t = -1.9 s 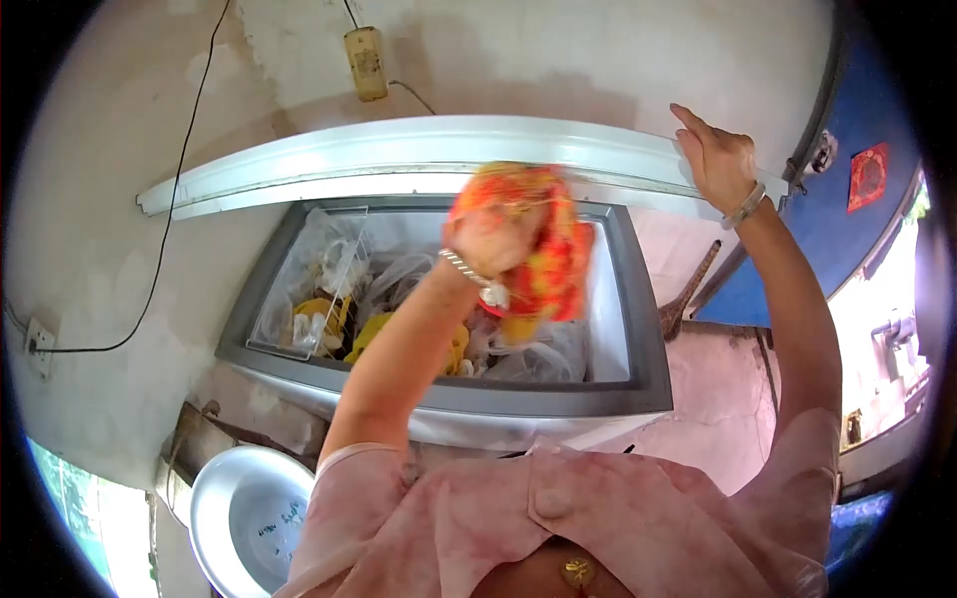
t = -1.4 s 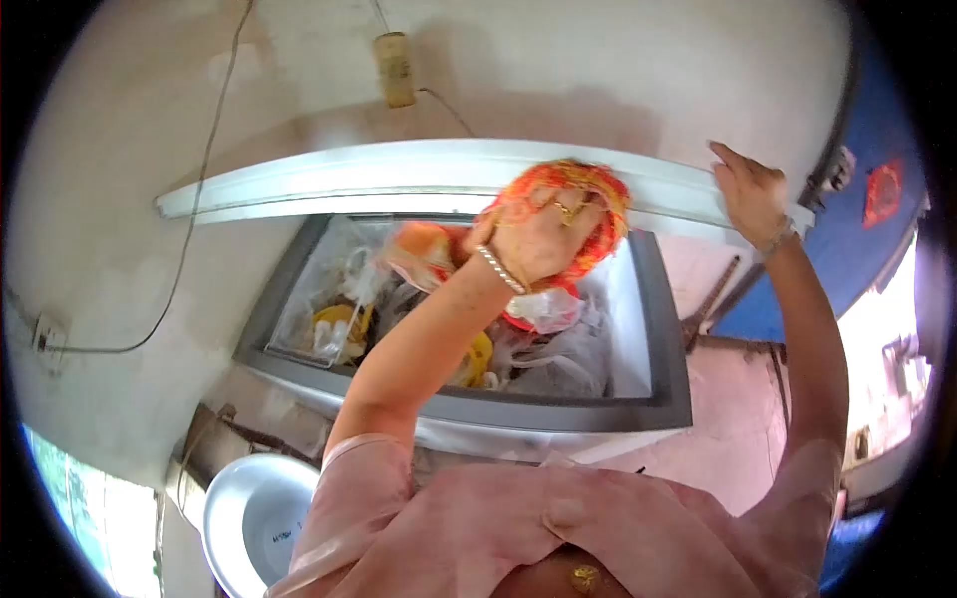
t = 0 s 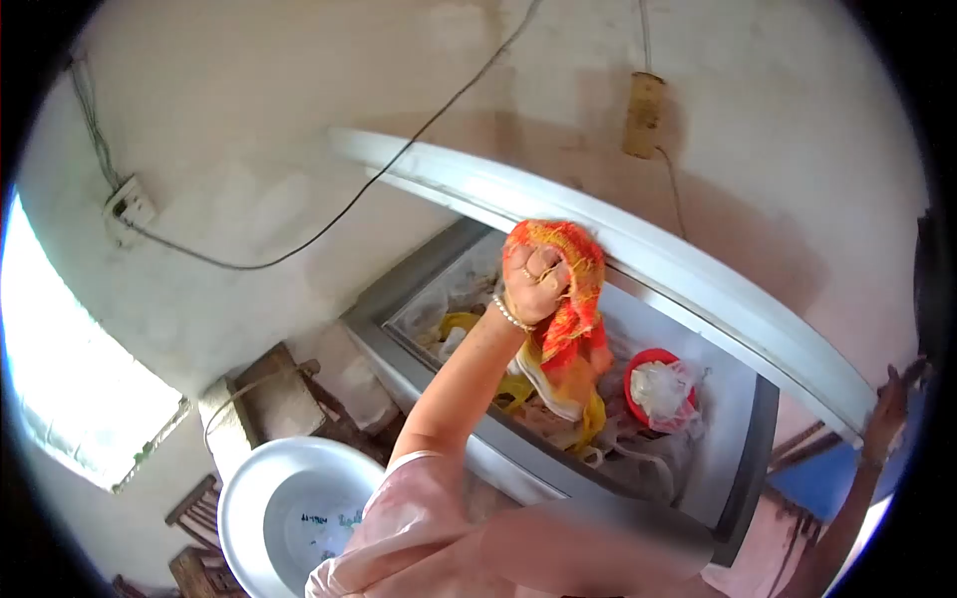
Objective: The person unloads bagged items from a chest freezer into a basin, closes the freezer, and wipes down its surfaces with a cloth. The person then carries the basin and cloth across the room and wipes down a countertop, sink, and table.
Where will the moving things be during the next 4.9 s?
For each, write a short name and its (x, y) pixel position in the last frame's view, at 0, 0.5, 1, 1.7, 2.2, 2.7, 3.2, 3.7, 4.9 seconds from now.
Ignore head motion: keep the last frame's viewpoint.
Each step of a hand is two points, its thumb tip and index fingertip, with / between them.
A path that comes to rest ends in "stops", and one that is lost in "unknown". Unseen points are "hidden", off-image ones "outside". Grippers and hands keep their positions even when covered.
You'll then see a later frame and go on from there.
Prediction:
orange and yellow cloth: (568, 306) (438, 232) (418, 216) (745, 423) (842, 502) (717, 550) (490, 436) (401, 363) (551, 490)
white chest freezer lid: (628, 251) (608, 233) (621, 251) (815, 379) (840, 409) (758, 391) (681, 307) (584, 317) (615, 375)
left hand: (571, 269)/(572, 257) (378, 188)/(389, 175) (383, 180)/(397, 169) (750, 381)/(749, 358) (860, 486)/(869, 480) (730, 525)/(739, 510) (459, 395)/(451, 385) (353, 322)/(354, 331) (503, 446)/(537, 435)

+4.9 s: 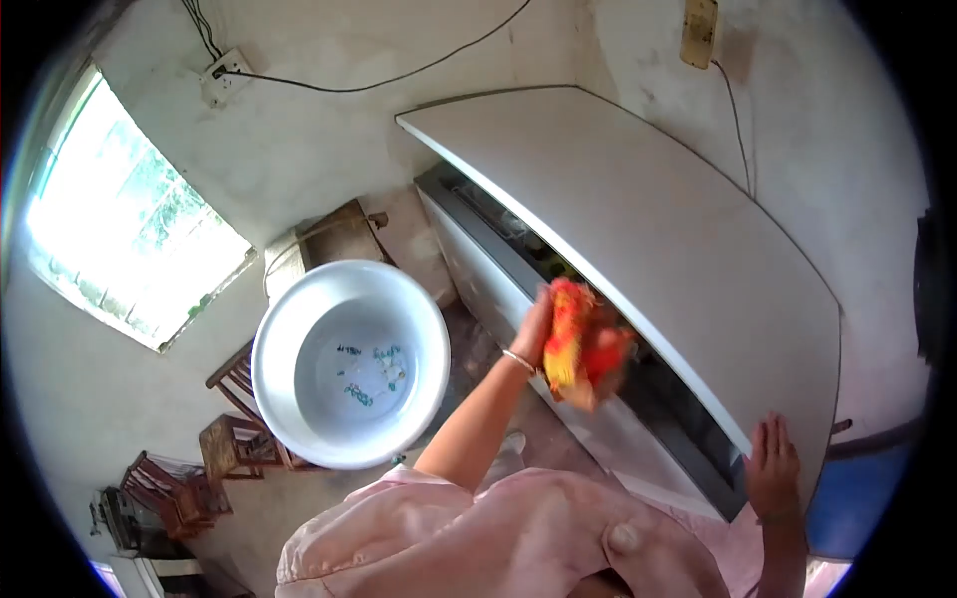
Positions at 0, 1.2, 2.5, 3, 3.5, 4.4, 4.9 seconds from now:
orange and yellow cloth: (580, 344) (725, 362) (680, 296) (777, 259) (511, 152) (581, 114) (433, 204)
white chest freezer lid: (658, 239) (631, 270) stops
left hand: (541, 281)/(576, 284) (702, 391)/(716, 356) (595, 300)/(588, 299) (537, 248)/(530, 248) (534, 246)/(526, 247) (524, 259)/(526, 254) (527, 253)/(519, 252)
right hand: (752, 460)/(763, 428) (718, 398)/(732, 364) (695, 328)/(692, 311) (763, 249)/(774, 243) (529, 167)/(517, 157) (575, 118)/(573, 110) (460, 210)/(441, 201)

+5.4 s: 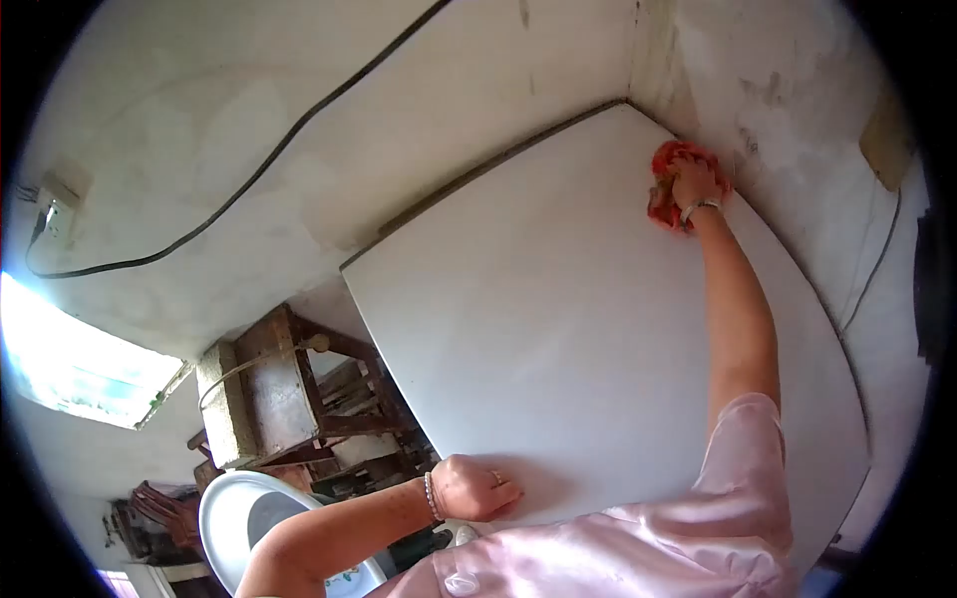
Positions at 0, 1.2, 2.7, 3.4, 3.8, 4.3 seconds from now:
orange and yellow cloth: (683, 179) outside (860, 417) (707, 526) (685, 504) (584, 485)
white plastic basin with blue pattern: (280, 535) (280, 535) (280, 535) (280, 535) (309, 557) (257, 586)
left hand: (513, 499)/(508, 492) outside outside outside outside outside
right hand: (683, 169)/(686, 162) outside (834, 428)/(839, 412) (694, 558)/(706, 538) (652, 521)/(669, 495) (576, 487)/(572, 464)

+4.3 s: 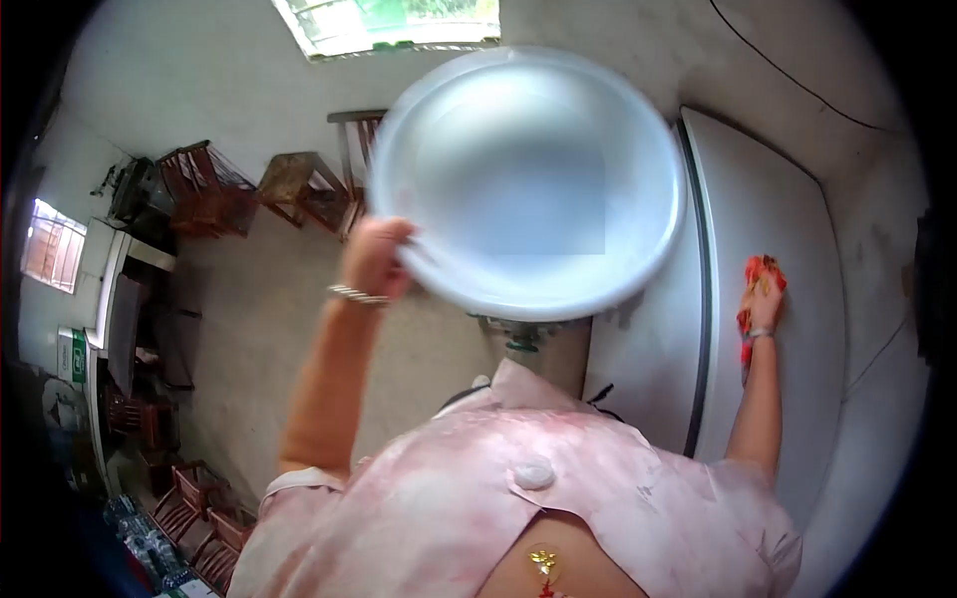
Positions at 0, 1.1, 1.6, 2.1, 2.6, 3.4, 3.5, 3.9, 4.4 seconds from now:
orange and yellow cloth: (761, 287) (482, 173) (592, 294) (292, 315) (218, 310) (140, 291) (129, 278) (146, 258) (114, 231)
white plastic basin with blue pattern: (526, 185) (294, 403) (289, 375) (252, 466) (233, 458) (164, 419) (154, 410) (131, 359) (117, 332)
left hand: (405, 232)/(400, 234) (304, 482)/(300, 475) (293, 452)/(291, 450) (291, 512)/(294, 511) (262, 493)/(267, 495) (174, 434)/(179, 437) (164, 424)/(168, 426) (135, 376)/(138, 378) (120, 339)/(121, 340)
right hand: (759, 284)/(763, 270) (477, 182)/(462, 175) (610, 278)/(596, 272) (281, 274)/(273, 271) (205, 276)/(203, 282) (129, 265)/(129, 263) (121, 260)/(122, 258) (135, 234)/(138, 232) (113, 228)/(113, 227)

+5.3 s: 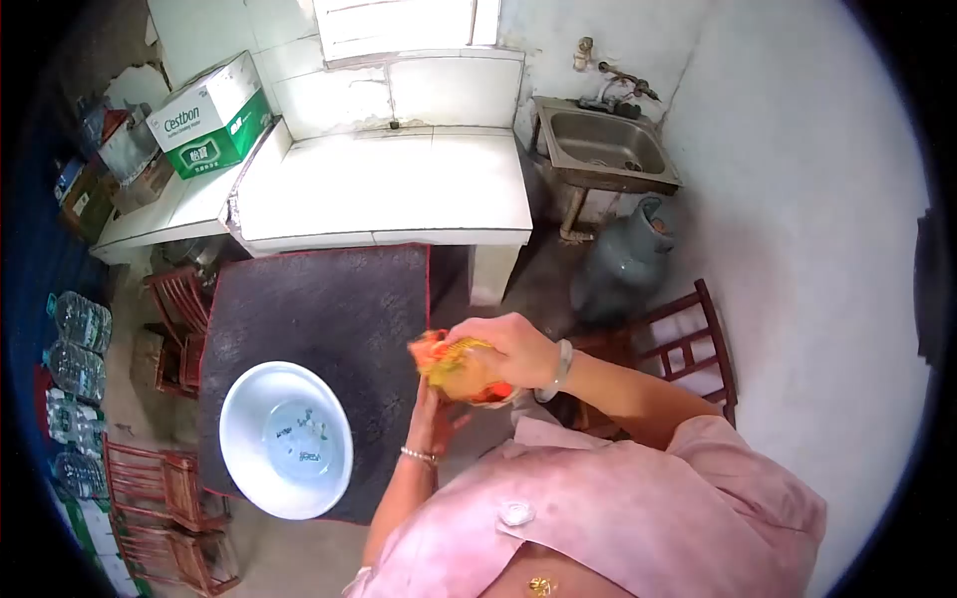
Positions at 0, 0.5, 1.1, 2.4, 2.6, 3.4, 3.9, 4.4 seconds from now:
orange and yellow cloth: (461, 369) (502, 218) (496, 169) (297, 172) (304, 205) (258, 215) (314, 152) (334, 139)
left hand: (435, 388)/(435, 376) (503, 235)/(497, 227) (385, 281)/(353, 275) (335, 275)/(309, 279) stops
right hand: (474, 351)/(456, 335) (509, 209)/(501, 205) (490, 183)/(493, 173) (308, 185)/(300, 176) (328, 204)/(314, 206) (266, 214)/(260, 210) (314, 155)/(310, 147) (338, 140)/(335, 136)

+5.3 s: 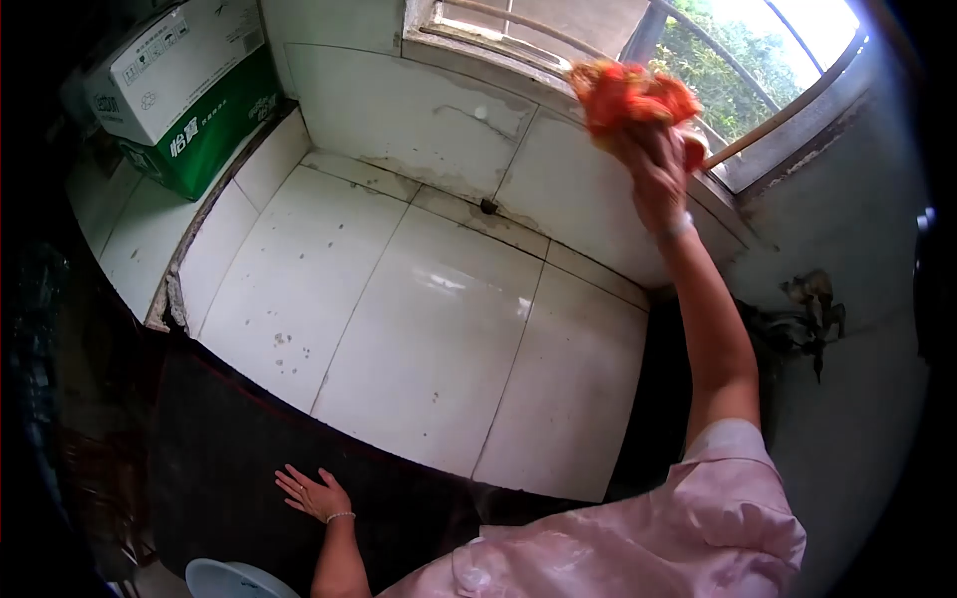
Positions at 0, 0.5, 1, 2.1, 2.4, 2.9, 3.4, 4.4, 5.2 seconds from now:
orange and yellow cloth: (636, 108) (579, 252) (613, 304) (360, 166) (430, 192) (324, 14) (441, 219) (576, 475) (592, 367)
right hand: (632, 166)/(618, 143) (587, 268)/(581, 248) (588, 283)/(592, 275) (393, 183)/(373, 173) (452, 208)/(435, 193) (368, 34)/(342, 26) (454, 263)/(439, 253) (585, 492)/(573, 481) (609, 354)/(597, 345)

